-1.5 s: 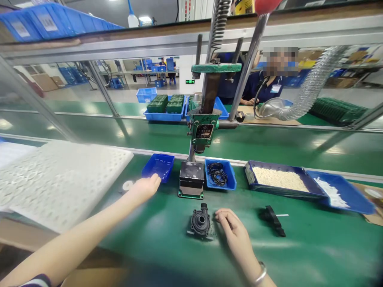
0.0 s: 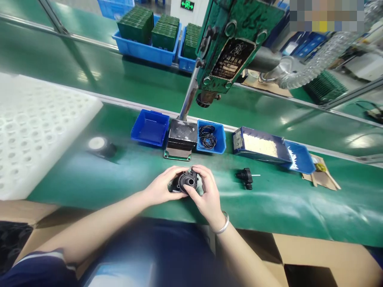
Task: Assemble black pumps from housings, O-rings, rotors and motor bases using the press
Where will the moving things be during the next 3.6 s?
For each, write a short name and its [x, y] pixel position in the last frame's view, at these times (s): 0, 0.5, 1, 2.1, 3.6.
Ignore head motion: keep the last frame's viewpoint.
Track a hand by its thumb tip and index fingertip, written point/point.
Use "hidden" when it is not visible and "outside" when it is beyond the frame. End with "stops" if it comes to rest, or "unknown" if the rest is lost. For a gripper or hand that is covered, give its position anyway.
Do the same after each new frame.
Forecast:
black assembled pump: [186, 183] [186, 182] [186, 182] [190, 126] [193, 121]
left hand: [185, 195]/[189, 171] [185, 195]/[190, 177] [185, 195]/[190, 177] [192, 145]/[191, 121] [196, 133]/[191, 113]
right hand: [187, 184]/[193, 170] [186, 185]/[194, 171] [186, 186]/[194, 171] [334, 92]/[370, 53] unknown

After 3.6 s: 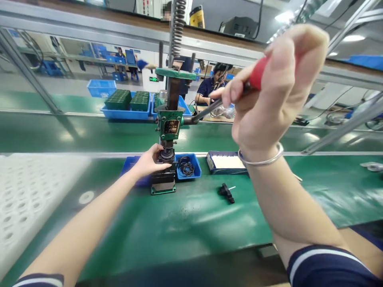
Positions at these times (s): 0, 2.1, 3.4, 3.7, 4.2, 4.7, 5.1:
black assembled pump: [166, 158] [162, 155] hidden [190, 214] [194, 218] [228, 217] [310, 195]
press lever with red knob: [224, 99] [213, 125] [197, 106] stops
right hand: [212, 114]/[213, 94] [274, 135]/[267, 114] [217, 190]/[214, 179] [196, 214]/[196, 192] [193, 218]/[195, 196] [229, 218]/[237, 204] [301, 194]/[317, 191]

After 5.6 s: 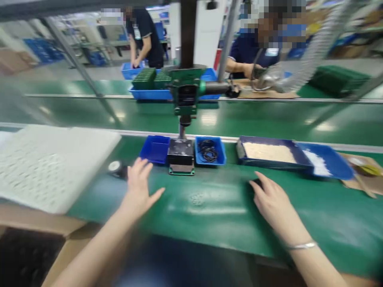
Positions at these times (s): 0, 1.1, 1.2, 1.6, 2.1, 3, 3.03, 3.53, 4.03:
black pump housing with white shaft: [257, 185] [219, 182] [216, 180] [194, 180] [187, 187] [188, 191] stops
black motor base with white rotor: [117, 169] [187, 192] [187, 191] [183, 190] [178, 190] [174, 192] [174, 192] [173, 195] [175, 196]
left hand: [160, 188]/[151, 168] [192, 205]/[191, 180] [192, 206]/[190, 179] [191, 207]/[186, 175] [191, 207]/[187, 176] [190, 204]/[191, 185] [190, 204]/[191, 185] stops
right hand: [257, 194]/[247, 184] [227, 175]/[221, 176] [223, 174]/[218, 174] [197, 177]/[194, 172] [185, 194]/[184, 183] [187, 197]/[189, 190] stops

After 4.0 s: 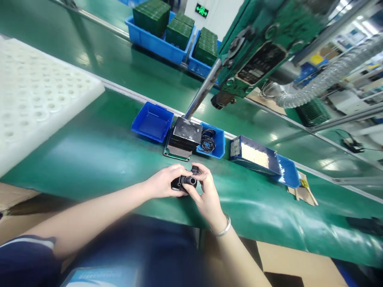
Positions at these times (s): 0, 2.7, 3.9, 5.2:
black pump housing with white shaft: [189, 180] [205, 114] [182, 181] [199, 185]
black motor base with white rotor: [178, 183] [199, 123] [171, 187] [189, 189]
left hand: [186, 193]/[192, 176] [207, 134]/[202, 112] [186, 197]/[192, 179] [190, 199]/[200, 182]

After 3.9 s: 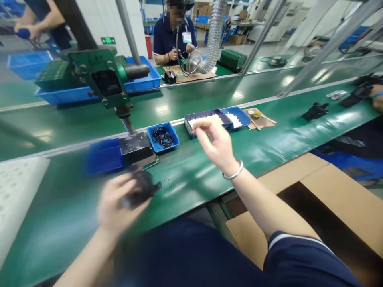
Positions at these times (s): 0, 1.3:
black pump housing with white shaft: [142, 186] [165, 177]
black motor base with white rotor: [134, 196] [159, 185]
left hand: [156, 194]/[148, 179] [166, 192]/[163, 175]
right hand: [197, 133]/[193, 128] [160, 184]/[161, 162]

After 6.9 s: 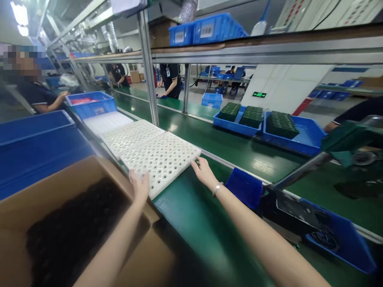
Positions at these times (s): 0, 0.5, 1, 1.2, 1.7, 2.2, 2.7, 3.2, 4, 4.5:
white foam tray of rotors: [165, 161] [160, 162] [160, 167] [157, 182] [151, 227] [146, 230] [143, 213] [159, 161] stops
left hand: [146, 173]/[133, 169] [144, 174]/[137, 175] [138, 179]/[138, 178] [128, 199]/[128, 197] [93, 278]/[87, 254] [92, 267]/[91, 243] [66, 226]/[79, 216] [75, 155]/[87, 146] [91, 147]/[83, 140] [93, 167]/[82, 146]
right hand: [192, 162]/[194, 157] [190, 152]/[195, 151] [193, 161]/[198, 162] [194, 172]/[199, 177] [203, 261]/[205, 225] [193, 252]/[180, 240] [207, 210]/[191, 190] [175, 145]/[177, 132] stops

